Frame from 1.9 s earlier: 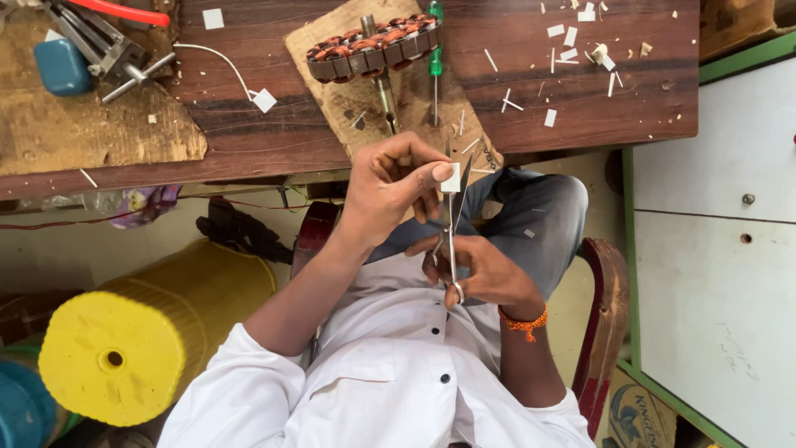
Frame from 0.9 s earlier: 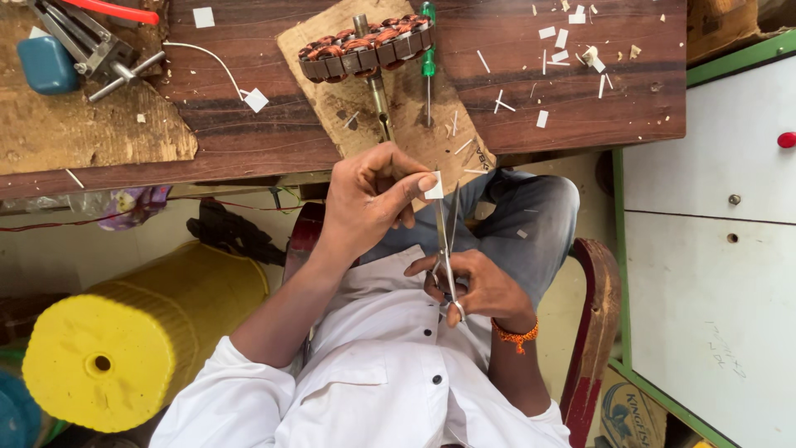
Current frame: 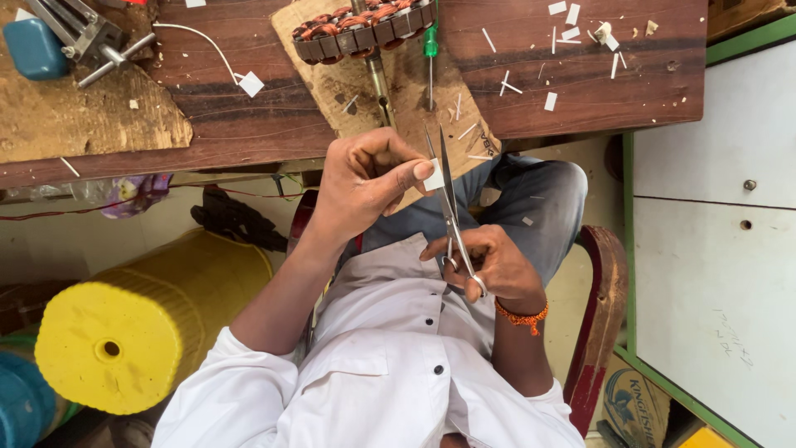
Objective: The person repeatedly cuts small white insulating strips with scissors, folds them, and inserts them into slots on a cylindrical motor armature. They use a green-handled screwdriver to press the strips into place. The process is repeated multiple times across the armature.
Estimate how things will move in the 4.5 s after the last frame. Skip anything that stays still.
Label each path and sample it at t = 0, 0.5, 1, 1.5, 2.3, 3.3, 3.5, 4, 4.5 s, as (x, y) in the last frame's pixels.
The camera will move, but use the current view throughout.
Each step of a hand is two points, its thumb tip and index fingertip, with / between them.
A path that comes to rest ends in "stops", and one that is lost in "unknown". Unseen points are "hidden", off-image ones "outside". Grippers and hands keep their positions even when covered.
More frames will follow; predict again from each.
steel scissors: (450, 218) (446, 216) (573, 158) (554, 185) (545, 197) (443, 216) (445, 210) (451, 210) (479, 185)
small white insulating strip: (433, 175) (427, 175) (427, 162) hidden hidden (426, 155) (427, 156) (431, 154) (440, 122)
left hand: (423, 165)/(419, 172) (420, 161)/(413, 169) (426, 165)/(433, 151) (448, 220)/(469, 195) (455, 206)/(464, 196) (422, 143)/(422, 142) (424, 143)/(422, 146) (432, 140)/(428, 145) (422, 126)/(424, 119)
right hand: (479, 297)/(430, 257) (462, 296)/(429, 260) (523, 225)/(487, 182) (472, 206)/(481, 186) (465, 187)/(479, 179) (436, 297)/(415, 246) (437, 294)/(418, 245) (440, 287)/(427, 248) (451, 267)/(438, 224)

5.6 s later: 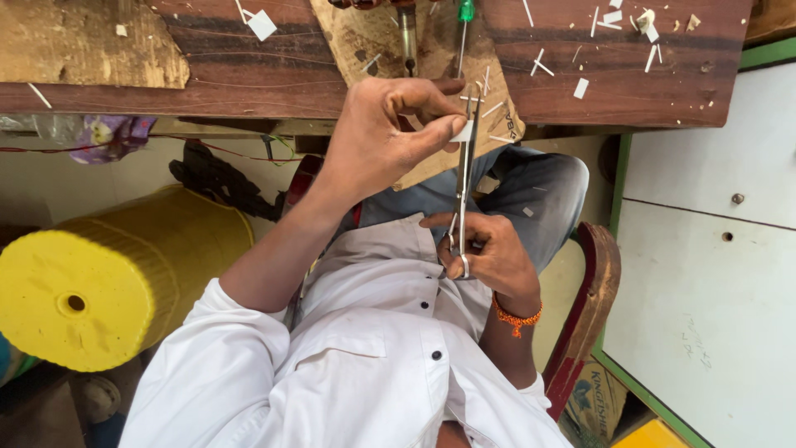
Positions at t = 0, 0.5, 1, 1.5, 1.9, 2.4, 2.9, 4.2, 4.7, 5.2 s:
steel scissors: (463, 189) (479, 189) (522, 163) (469, 174) (456, 187) (466, 195) (463, 188) (581, 50) stops
small white insulating strip: (463, 131) (466, 112) (450, 94) (444, 96) (450, 131) (457, 137) (454, 136) (451, 120) (474, 136) (474, 122)
left hand: (457, 120)/(458, 118) (462, 105)/(461, 100) (447, 110)/(452, 61) (429, 93)/(433, 93) (444, 123)/(439, 131) (450, 128)/(447, 136) (450, 127)/(448, 131) (439, 118)/(441, 116) (466, 130)/(469, 129) (463, 119)/(462, 115)
right hand: (441, 276)/(427, 225) (443, 261)/(441, 235) (457, 241)/(452, 192) (440, 261)/(424, 204) (438, 274)/(431, 223) (462, 284)/(438, 236) (448, 275)/(442, 242) (456, 129)/(465, 100) (474, 136)/(489, 133) (476, 121)/(493, 107)

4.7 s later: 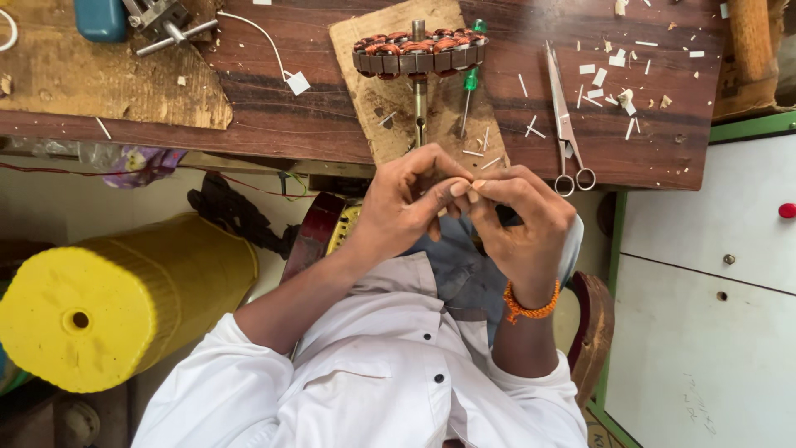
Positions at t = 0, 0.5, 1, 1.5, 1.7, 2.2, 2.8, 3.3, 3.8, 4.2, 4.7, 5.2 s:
steel scissors: (563, 124) (563, 124) (563, 124) (563, 124) (563, 124) (563, 124) (563, 124) (563, 124) (563, 124) (563, 124) (564, 143) (561, 220)
small white insulating strip: (471, 188) (471, 177) (455, 162) (487, 160) (487, 152) (451, 161) (462, 163) (459, 165) (445, 172) (434, 178) (446, 155) (483, 174)
left hand: (465, 183)/(467, 182) (461, 174)/(461, 171) (448, 160)/(447, 156) (478, 161)/(479, 144) (472, 159)/(476, 146) (444, 161)/(447, 158) (455, 162)/(455, 162) (453, 164)/(448, 159) (452, 162)/(454, 146) (433, 180)/(430, 172) (437, 156)/(444, 142) (475, 172)/(478, 172)
right hand: (472, 188)/(484, 187) (473, 176)/(487, 166) (459, 155)/(462, 150) (490, 153)/(498, 145) (496, 150)/(502, 139) (456, 165)/(465, 160) (463, 166)/(471, 158) (469, 163)/(473, 151) (469, 140)/(468, 136) (572, 176)/(560, 167) (564, 195)/(591, 176) (488, 255)/(490, 219)

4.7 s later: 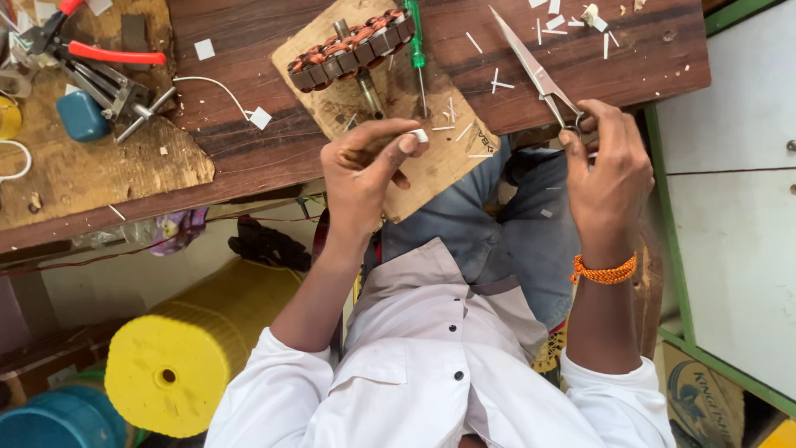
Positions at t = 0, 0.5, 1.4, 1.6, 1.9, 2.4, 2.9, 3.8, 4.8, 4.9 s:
steel scissors: (544, 82) (566, 162) (482, 181) (487, 177) (489, 180) (554, 50) (524, 63) stops
small white insulating strip: (420, 136) (466, 142) (462, 133) (458, 126) (460, 124) (448, 147) (447, 147) (449, 135) (395, 64) (396, 65)
left hand: (412, 139)/(416, 124) (456, 143)/(461, 141) (454, 130)/(458, 133) (447, 125)/(454, 127) (450, 125)/(458, 122) (433, 146)/(444, 131) (440, 147)/(436, 136) (437, 169)/(423, 130) (377, 75)/(356, 17) (377, 77)/(361, 20)
right hand: (564, 136)/(584, 107) (503, 220)/(496, 184) (484, 251)/(472, 216) (482, 247)/(475, 216) (485, 258)/(474, 203) (570, 112)/(596, 73) (454, 148)/(454, 132) (456, 136)/(463, 122) (409, 54)/(400, 60) (408, 51)/(404, 59)

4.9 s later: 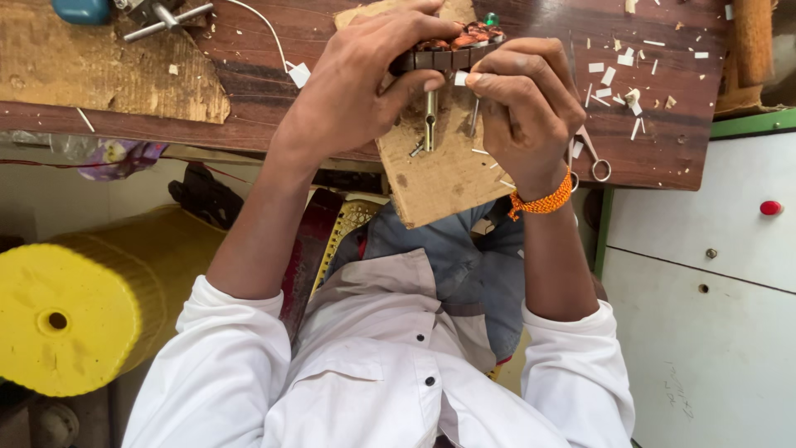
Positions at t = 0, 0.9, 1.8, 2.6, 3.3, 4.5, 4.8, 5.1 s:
small white insulating strip: (461, 78) (471, 70) (473, 64) (447, 82) (445, 84) (447, 72) (445, 77) (455, 78)
copper-wound motor armature with shaft: (435, 52) (452, 49) (457, 48) (437, 59) (438, 63) (441, 55) stops
left hand: (436, 82)/(448, 23) (458, 78)/(464, 27) (461, 77)/(475, 18) (440, 90)/(428, 30) (440, 88)/(428, 38) (447, 91)/(428, 27) (443, 83)/(441, 44) (449, 94)/(458, 30)
right hand: (476, 70)/(474, 77) (476, 83)/(475, 75) (471, 83)/(475, 73) (443, 91)/(463, 31) (441, 89)/(458, 34) (443, 89)/(487, 13) (449, 71)/(481, 19) (460, 74)/(487, 26)

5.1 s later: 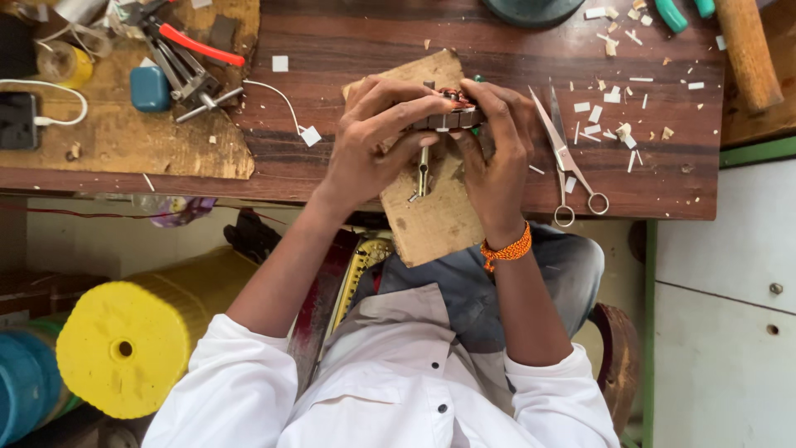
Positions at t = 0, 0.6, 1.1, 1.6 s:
copper-wound motor armature with shaft: (432, 115) (417, 103) stops
left hand: (439, 143)/(438, 91) (414, 119)/(421, 80) (432, 122)/(441, 71) (422, 131)/(428, 84)
right hand: (448, 126)/(470, 83) (436, 154)/(454, 116) (466, 146)/(444, 121) (484, 142)/(452, 116)

